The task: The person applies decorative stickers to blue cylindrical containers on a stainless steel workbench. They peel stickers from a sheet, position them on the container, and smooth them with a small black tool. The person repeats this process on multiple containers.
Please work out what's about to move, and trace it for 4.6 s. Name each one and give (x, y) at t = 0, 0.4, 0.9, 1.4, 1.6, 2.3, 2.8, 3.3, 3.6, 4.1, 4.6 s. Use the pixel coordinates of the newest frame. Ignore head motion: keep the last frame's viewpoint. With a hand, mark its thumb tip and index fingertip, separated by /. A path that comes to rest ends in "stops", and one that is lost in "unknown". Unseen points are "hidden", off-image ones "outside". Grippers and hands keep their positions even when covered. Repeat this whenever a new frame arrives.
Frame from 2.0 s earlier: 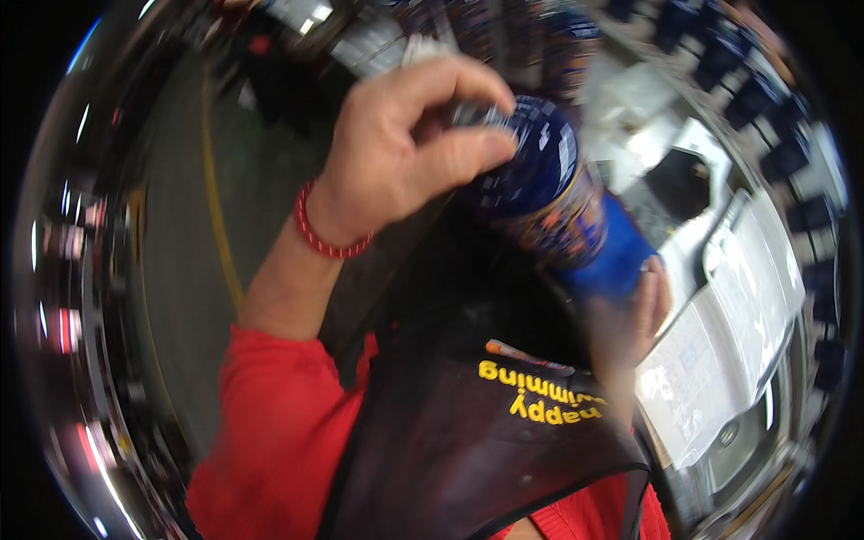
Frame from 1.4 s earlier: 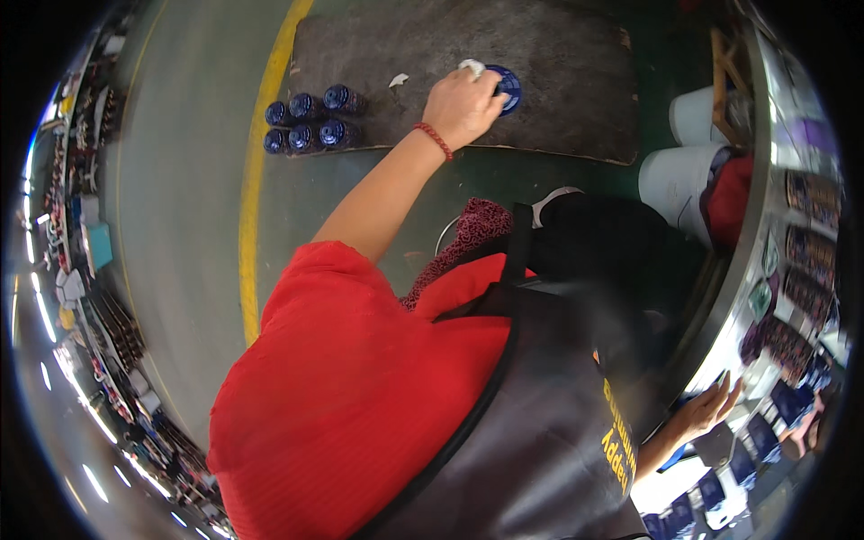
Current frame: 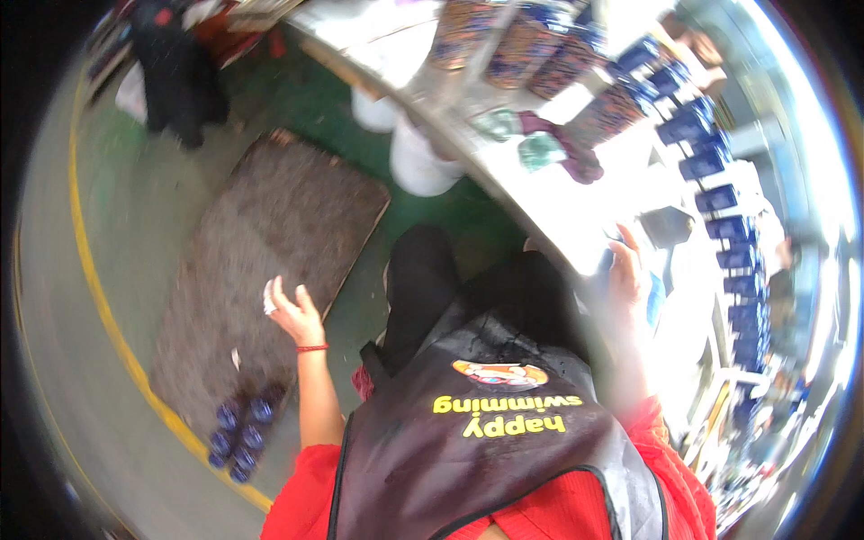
glossy dark blue bottle: hidden (738, 165) (692, 126) (726, 155) (757, 197) (664, 240) (680, 238) stops
white cover paper sheet: (674, 270) (674, 270) (674, 270) (674, 270) (674, 270) (674, 270) (667, 304) (651, 297) (655, 297) (650, 293) (643, 292)
left hand: (299, 287)/(276, 278) (605, 104)/(606, 89) (636, 226)/(638, 214) (657, 214)/(654, 204) (711, 223)/(714, 179) (681, 201)/(679, 214) (698, 261)/(702, 240) (648, 328)/(655, 316) (659, 325)/(660, 318) (658, 329)/(657, 321) unknown
right hand: (618, 263)/(611, 243) (704, 283)/(709, 266) (706, 113)/(715, 118) (730, 143)/(735, 146) (766, 181)/(765, 180) (693, 212)/(672, 199) (657, 343)/(671, 318) (657, 357)/(670, 348) (652, 354)/(667, 343) stops

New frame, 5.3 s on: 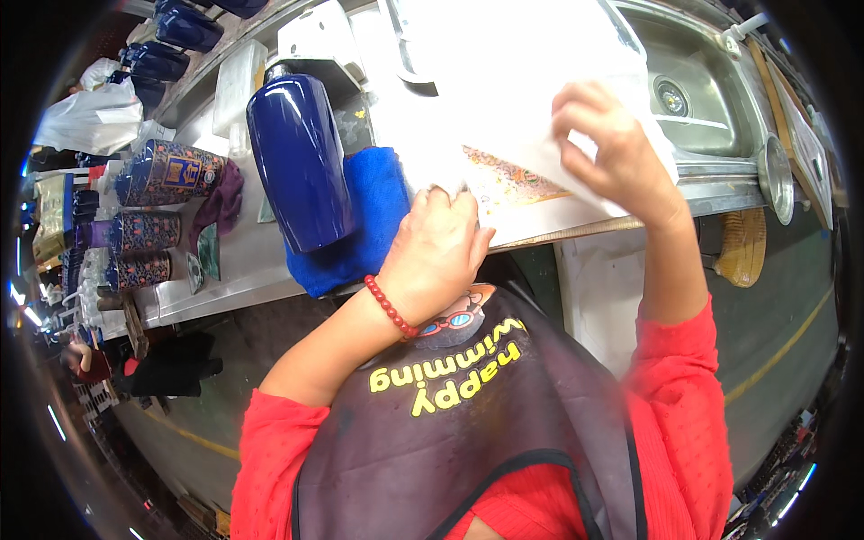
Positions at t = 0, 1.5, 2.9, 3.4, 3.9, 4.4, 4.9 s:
glossy dark blue bottle: (300, 159) (300, 159) (300, 159) (300, 159) (300, 159) (300, 159) (323, 165)
white cover paper sheet: (533, 88) outside (641, 295) hidden hidden hidden hidden
small black scraper: hidden hidden (597, 319) (784, 242) hidden hidden hidden
left hand: (483, 231)/(473, 207) outside (627, 261)/(666, 250) (602, 348)/(608, 334) (581, 437)/(567, 413) (301, 234)/(282, 193) (299, 230)/(296, 196)
right hand: (568, 142)/(568, 135) (666, 144)/(664, 126) (621, 307)/(611, 304) (800, 243)/(802, 232) unknown

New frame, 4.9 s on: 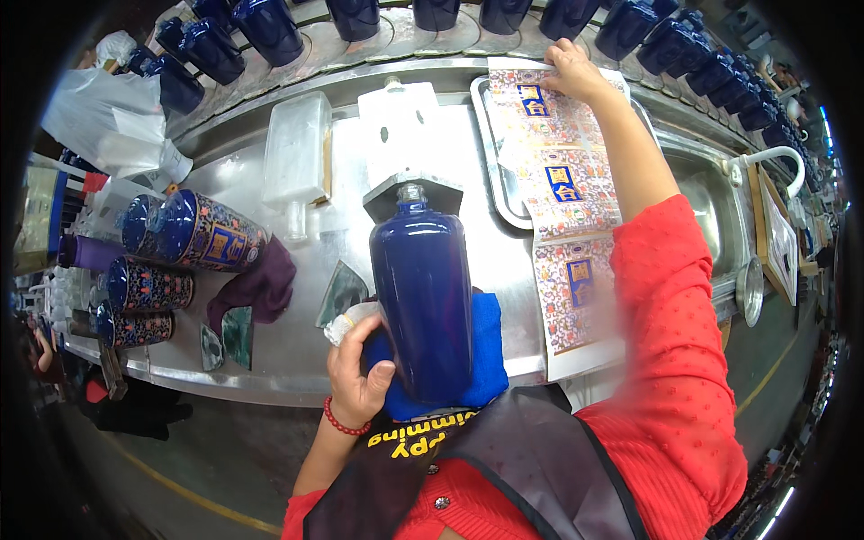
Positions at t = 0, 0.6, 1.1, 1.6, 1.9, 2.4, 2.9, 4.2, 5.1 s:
floral sticker with blue and gold label: (536, 100) (551, 82) (684, 198) (685, 213) (695, 210) (707, 198) (703, 236) (435, 367) (420, 316)
left hand: (393, 364)/(374, 316) (386, 356)/(372, 313) (418, 405)/(354, 314) (430, 392)/(363, 314) (414, 386)/(348, 296) (445, 373)/(416, 324) (447, 361)/(378, 301) (374, 292)/(386, 284) (370, 234)/(385, 244)
right hand: (546, 81)/(547, 62) (565, 58)/(575, 54) (699, 197)/(702, 210) (697, 216)/(704, 217) (711, 190)/(718, 191) (721, 162)/(728, 164) (699, 148)/(719, 153) (449, 262)/(485, 236) (468, 220)/(487, 225)

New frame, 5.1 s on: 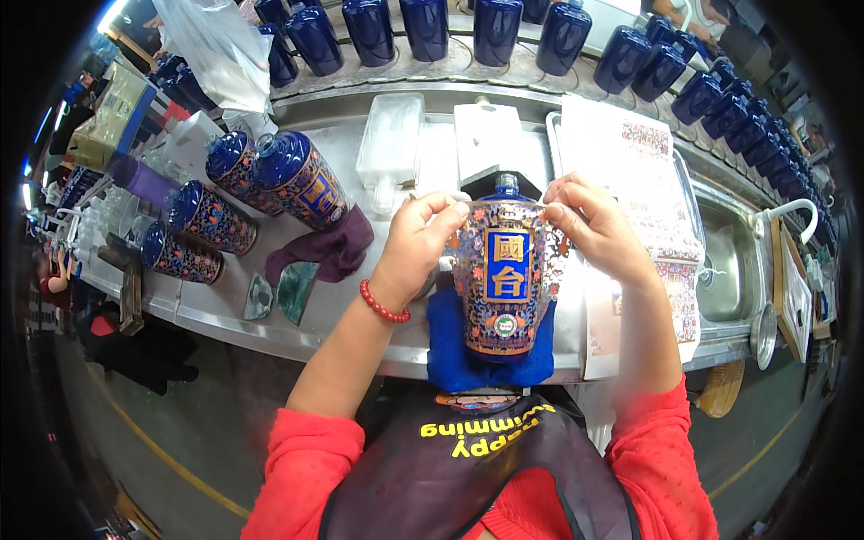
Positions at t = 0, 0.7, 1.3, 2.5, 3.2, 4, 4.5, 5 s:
left hand: (464, 210)/(472, 223) (504, 332)/(499, 252) (493, 325)/(481, 230) (494, 308)/(475, 218) (498, 309)/(480, 216) (490, 351)/(487, 224) stops
right hand: (546, 213)/(557, 223) (521, 321)/(529, 260) (532, 314)/(539, 243) (530, 294)/(541, 218) (531, 294)/(542, 221) (527, 351)/(539, 231) stops

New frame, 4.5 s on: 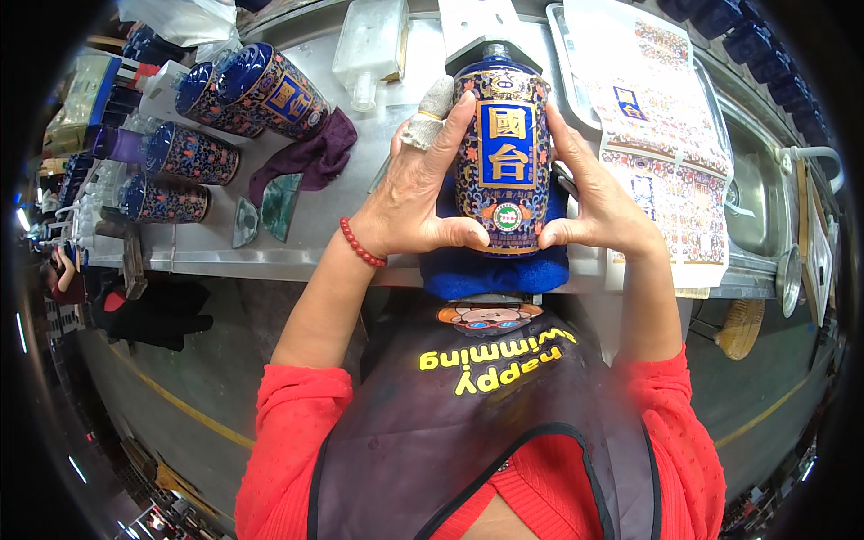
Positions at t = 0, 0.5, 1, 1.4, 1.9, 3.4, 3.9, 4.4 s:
small black scraper: (567, 185) hidden hidden hidden (589, 121) (571, 131) (575, 102) hidden
floral sticker with blue and gold label: (506, 154) (507, 158) (507, 161) (505, 160) (510, 159) (508, 150) (505, 153) (492, 163)
left hand: (487, 253)/(472, 100) (489, 250)/(470, 104) (489, 228)/(460, 90) (492, 214)/(459, 85) (494, 213)/(456, 85) (476, 154)/(448, 89) (494, 167)/(457, 78) (496, 169)/(457, 79)
right hand: (534, 253)/(541, 108) (536, 250)/(542, 112) (540, 249)/(549, 96) (542, 237)/(546, 96) (572, 161)/(578, 99) (555, 112)/(562, 119) (566, 86)/(563, 94) (552, 157)/(537, 100)

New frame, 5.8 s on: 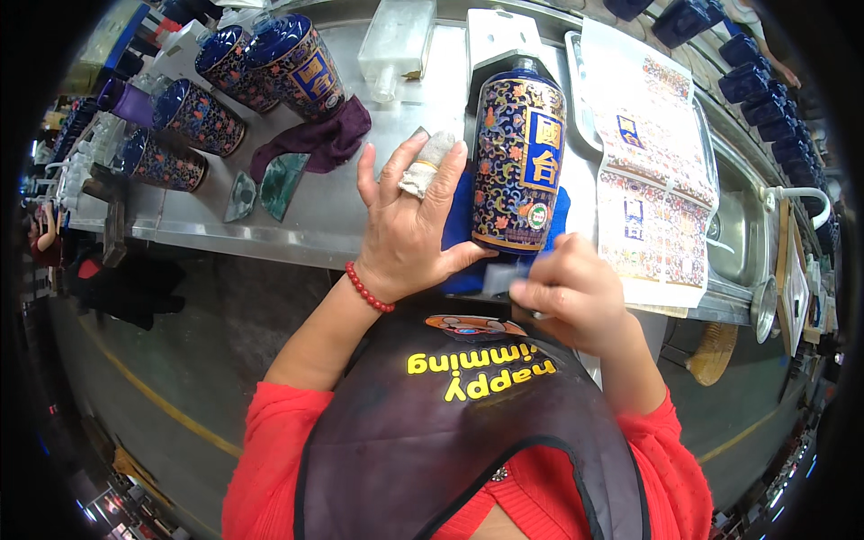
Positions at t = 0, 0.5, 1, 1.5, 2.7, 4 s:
small black scraper: (509, 282) (560, 247) (546, 262) hidden hidden hidden
floral sticker with blue and gold label: (541, 158) (541, 154) (534, 155) (505, 149) (500, 150) (546, 159)
left hand: (487, 248)/(459, 148) (497, 225)/(466, 148) (501, 227)/(459, 140) (496, 250)/(488, 168) (485, 249)/(516, 242) (502, 283)/(486, 199)
right hand: (538, 281)/(527, 267) (551, 258)/(563, 242) (541, 271)/(556, 255) (570, 247)/(573, 213) (539, 256)/(532, 229) (540, 254)/(547, 203)

